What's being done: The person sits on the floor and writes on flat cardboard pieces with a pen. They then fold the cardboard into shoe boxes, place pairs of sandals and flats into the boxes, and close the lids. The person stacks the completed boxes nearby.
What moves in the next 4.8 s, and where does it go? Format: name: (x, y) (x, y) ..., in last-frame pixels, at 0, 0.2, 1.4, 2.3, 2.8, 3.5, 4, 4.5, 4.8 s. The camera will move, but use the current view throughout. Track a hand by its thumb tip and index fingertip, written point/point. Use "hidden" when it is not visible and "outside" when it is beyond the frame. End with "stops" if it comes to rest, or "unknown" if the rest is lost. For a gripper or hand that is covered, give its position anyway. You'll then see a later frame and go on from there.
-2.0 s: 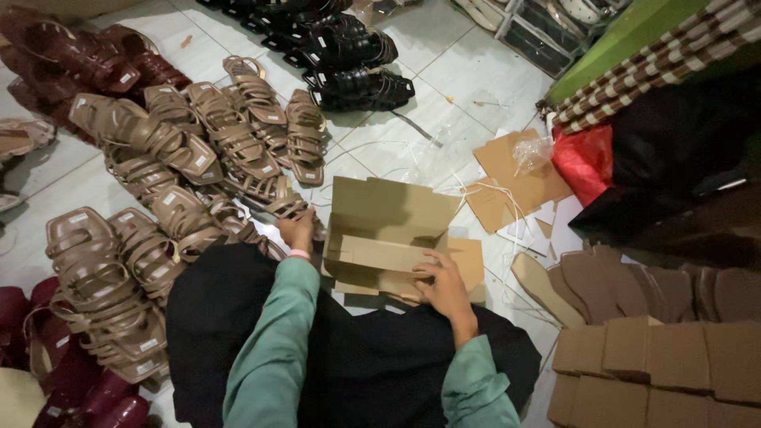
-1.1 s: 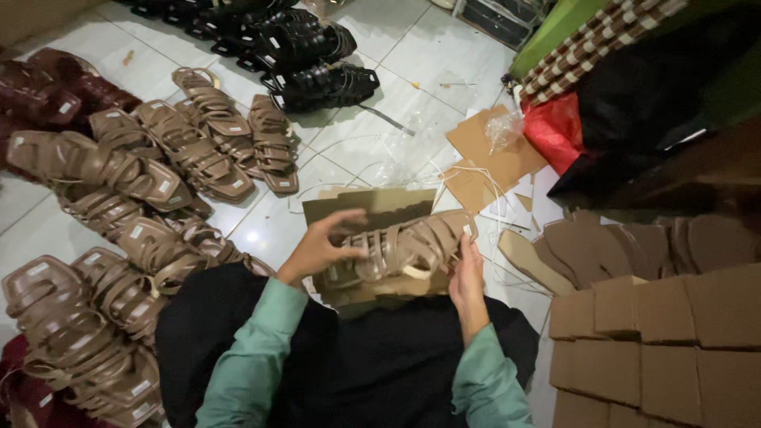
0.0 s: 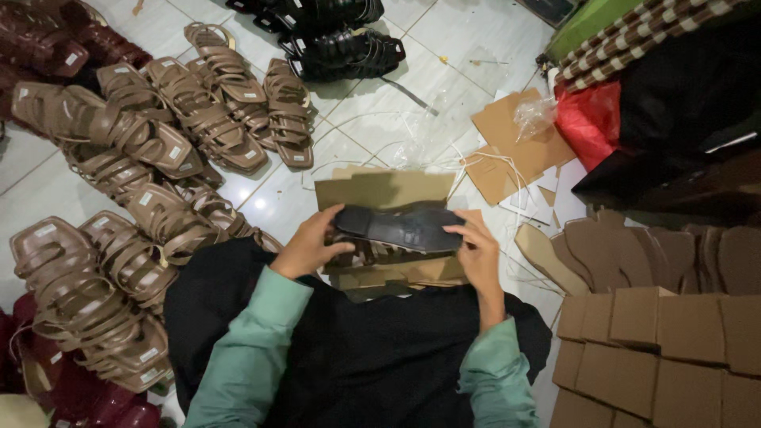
tan strappy sandal: (398, 227) (397, 234) (389, 235) (391, 238) (391, 240) (362, 239) hidden hidden hidden
left hand: (351, 243)/(345, 208) (352, 258)/(350, 228) (341, 259)/(345, 243) (349, 275)/(350, 242) (351, 267)/(348, 244) (354, 262)/(326, 221) (371, 270)/(370, 251) (372, 264)/(378, 250) (369, 265)/(376, 252)
right hand: (465, 246)/(451, 228) (453, 250)/(437, 224) (440, 243)/(429, 225) (434, 251)/(431, 215) (428, 249)/(431, 216) (386, 233)/(370, 207) (429, 256)/(401, 241) (428, 261)/(411, 245) (428, 263)/(413, 247)

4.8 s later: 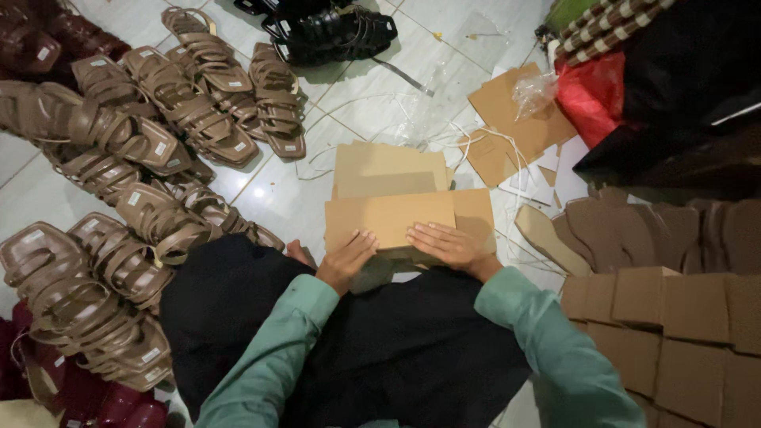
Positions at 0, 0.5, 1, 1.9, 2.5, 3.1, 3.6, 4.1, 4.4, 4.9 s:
brown cardboard shoe box: (390, 224) (387, 223) outside outside outside outside outside outside stops
brown cardboard shoe box: (470, 218) (470, 218) (440, 253) (470, 277) (479, 277) (492, 286) (485, 271) (514, 240) (484, 248) (418, 231)
left hand: (367, 257)/(374, 243) (303, 192)/(303, 191) (380, 231)/(369, 200) (388, 241)/(371, 212) (392, 240)/(372, 209) (364, 275)/(406, 275) (379, 279)/(412, 277) (397, 282)/(400, 251) (392, 289)/(385, 247) (378, 250)/(359, 197)
right hand: (427, 252)/(411, 237) (406, 239)/(400, 184) outside outside outside outside outside (482, 382)/(501, 370) (401, 309)/(420, 309) (441, 264)/(453, 253)

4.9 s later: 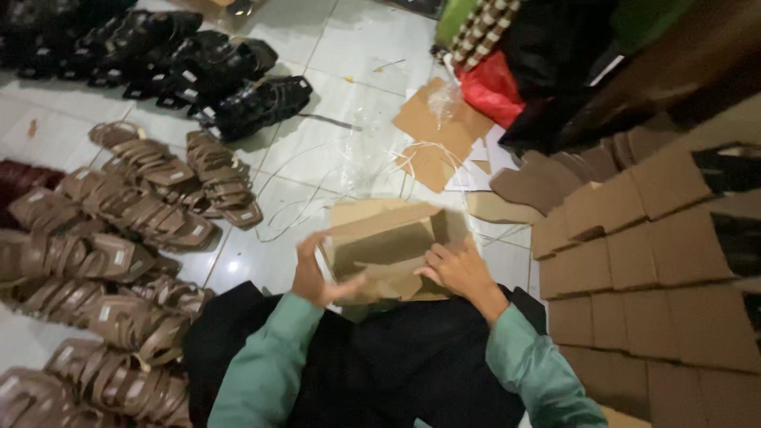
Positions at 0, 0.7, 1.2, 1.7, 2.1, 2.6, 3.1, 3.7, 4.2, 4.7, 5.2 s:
brown cardboard shoe box: (383, 250) (385, 248) (384, 245) (387, 243) (381, 243) (366, 230) (359, 225) stops
tan strappy sandal: (107, 311) (107, 311) (107, 311) (107, 311) (107, 311) (107, 311) (136, 334) (157, 318) (401, 226) (399, 221) (390, 229)
tan strappy sandal: hidden hidden hidden hidden hidden hidden hidden (182, 317) (371, 250) (353, 253) hidden
left hand: (358, 279)/(326, 238) (351, 262)/(362, 250) (350, 251)/(360, 245) (362, 247)/(349, 243) (327, 225)/(324, 219) (298, 226)/(289, 228) (201, 321)/(146, 356) (216, 312)/(152, 318) (360, 262)/(385, 234) (350, 262)/(349, 227) (338, 245)/(344, 233)
right hand: (418, 272)/(425, 259) (428, 230)/(434, 220) (414, 246)/(414, 239) (414, 235)/(426, 210) (423, 227)/(435, 222) (417, 265)/(409, 254) (396, 277)/(397, 249) (399, 273)/(396, 247) (441, 216)/(432, 202) (443, 210)/(442, 202) (446, 215)/(453, 198)

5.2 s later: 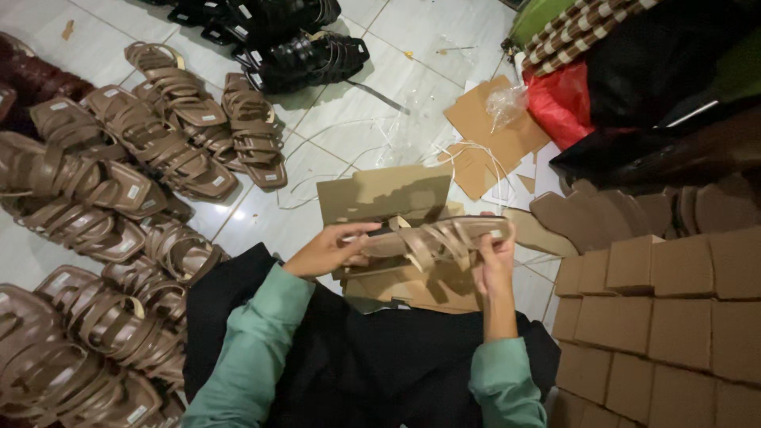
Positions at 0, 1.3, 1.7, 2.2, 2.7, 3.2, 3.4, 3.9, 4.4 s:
brown cardboard shoe box: (386, 222) (400, 234) (414, 241) (414, 241) (414, 239) (417, 238) (417, 238) (412, 237) (413, 244)
tan strappy sandal: (428, 240) (400, 248) (413, 252) (414, 249) (412, 246) (413, 244) (413, 246) (411, 246) hidden
left hand: (364, 240)/(372, 227) (341, 257)/(333, 220) (360, 266)/(355, 222) (372, 281)/(356, 217) (375, 275)/(357, 217) (372, 268)/(365, 260) (373, 262)/(355, 247) (371, 264)/(357, 221) (372, 262)/(339, 216)
right hand: (485, 234)/(496, 218) (457, 258)/(459, 228) (473, 281)/(469, 239) (467, 274)/(458, 250) (450, 268)/(454, 241) (450, 266)/(456, 241) (451, 267)/(457, 241) (399, 207)/(410, 147) (426, 271)/(405, 245)

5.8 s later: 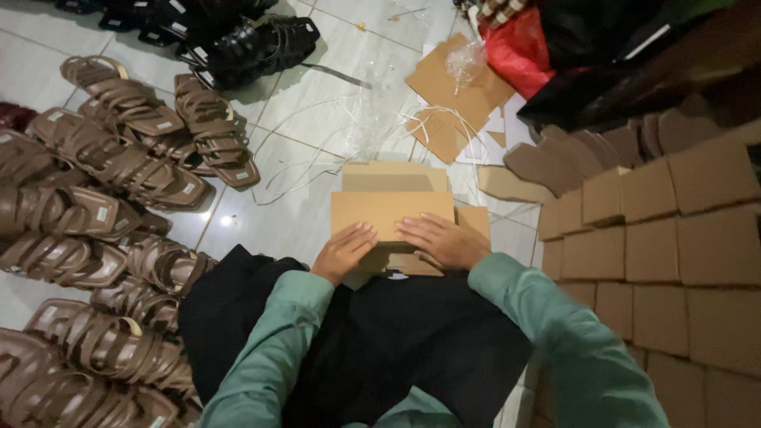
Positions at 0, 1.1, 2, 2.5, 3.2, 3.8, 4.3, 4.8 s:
brown cardboard shoe box: (392, 220) outside outside hidden hidden hidden hidden hidden
brown cardboard shoe box: (414, 259) (422, 242) (445, 223) (401, 242) (405, 237) (408, 238) (407, 238) (388, 213)
left hand: (362, 249)/(374, 235) (358, 260)/(384, 258) (382, 310)/(396, 285) (364, 238)/(347, 205) (366, 239)/(377, 233) (375, 235)/(372, 209) (380, 234)/(371, 217) (324, 197)/(334, 194)
right hand: (420, 257)/(398, 231) outside outside (419, 244)/(435, 233) (443, 243)/(444, 225) (455, 220)/(458, 213) (433, 235)/(446, 211) (433, 245)/(452, 218)

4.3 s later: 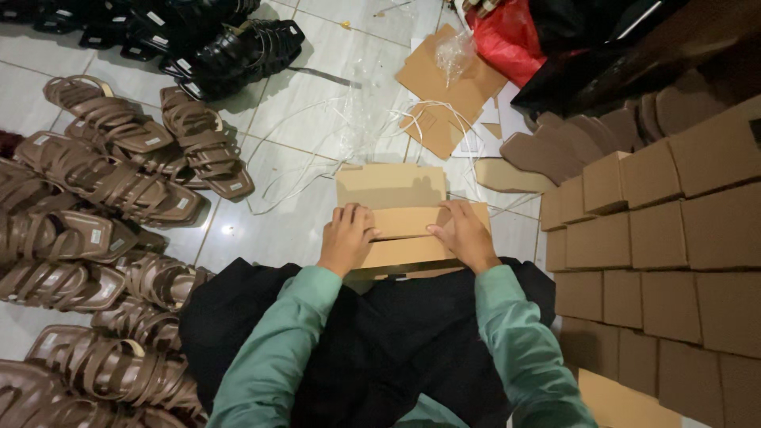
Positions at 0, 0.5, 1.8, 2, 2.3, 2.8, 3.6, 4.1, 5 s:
brown cardboard shoe box: (404, 235) (383, 212) (375, 213) (377, 211) (378, 217) (372, 215) (372, 215) (372, 215) (385, 219)
tan strappy sandal: hidden hidden (164, 279) (163, 269) (160, 219) (400, 208) (454, 196) (376, 216) (383, 224)
tan strappy sandal: hidden hidden hidden hidden (181, 251) (368, 240) (375, 233) (380, 242) hidden
left hand: (377, 233)/(367, 216) (317, 199)/(328, 196) (182, 273)/(173, 263) (189, 267)/(168, 259) (199, 271)/(195, 254) (384, 250)/(397, 237) (367, 245)/(367, 214) (343, 246)/(332, 223) (332, 251)/(316, 223)
right hand: (431, 230)/(443, 205) (431, 240)/(448, 212) (414, 248)/(416, 229) (415, 246)/(416, 226) (419, 241)/(418, 218) (499, 217)/(457, 182) (500, 188)/(495, 182) (439, 224)/(417, 213) (458, 216)/(452, 187)

